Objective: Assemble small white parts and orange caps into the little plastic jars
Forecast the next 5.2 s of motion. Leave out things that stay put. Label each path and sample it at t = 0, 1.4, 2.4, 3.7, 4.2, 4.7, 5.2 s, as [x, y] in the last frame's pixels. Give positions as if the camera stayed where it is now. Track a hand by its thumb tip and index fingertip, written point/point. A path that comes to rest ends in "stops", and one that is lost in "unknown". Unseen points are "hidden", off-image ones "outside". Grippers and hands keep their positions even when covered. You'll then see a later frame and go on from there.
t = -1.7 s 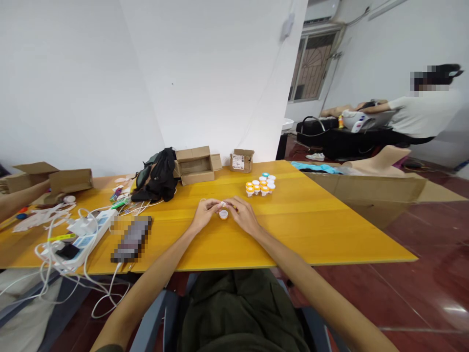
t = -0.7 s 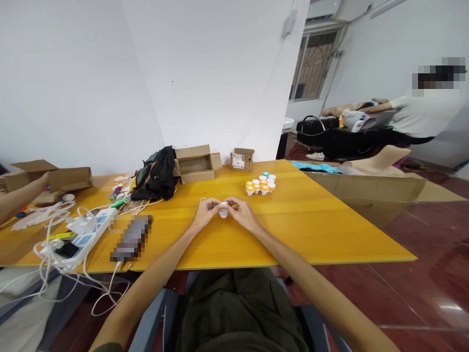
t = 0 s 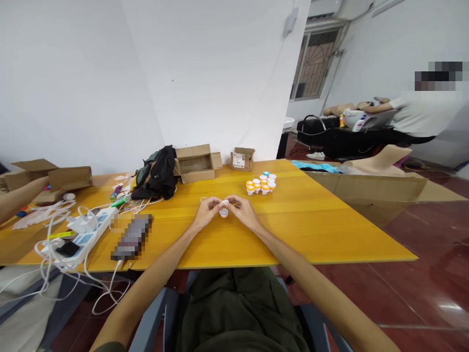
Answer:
left hand: [225, 205]/[223, 206] [228, 217]/[225, 213] [227, 217]/[225, 213] [228, 217]/[224, 214] [227, 217]/[225, 214] [226, 211]/[223, 205] [226, 210]/[223, 202]

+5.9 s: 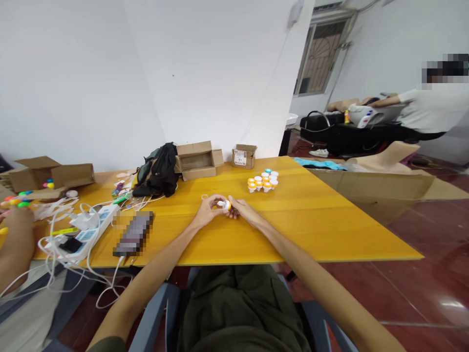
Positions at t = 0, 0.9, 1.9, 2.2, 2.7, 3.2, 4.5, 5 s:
small clear plastic cap: [204, 198] [204, 198] [204, 198] [204, 198] [214, 202] [218, 205] [222, 205] [223, 205]
left hand: [229, 211]/[226, 202] [229, 210]/[226, 201] [229, 210]/[225, 197] [210, 200]/[206, 190] [216, 206]/[218, 202] [222, 210]/[221, 206] [228, 212]/[227, 202] [227, 215]/[226, 203]
right hand: [226, 196]/[225, 212] [226, 194]/[225, 212] [225, 200]/[223, 204] [228, 197]/[228, 197] [226, 201]/[228, 196] [222, 209]/[223, 202] [221, 213]/[222, 207] [223, 213]/[222, 208]

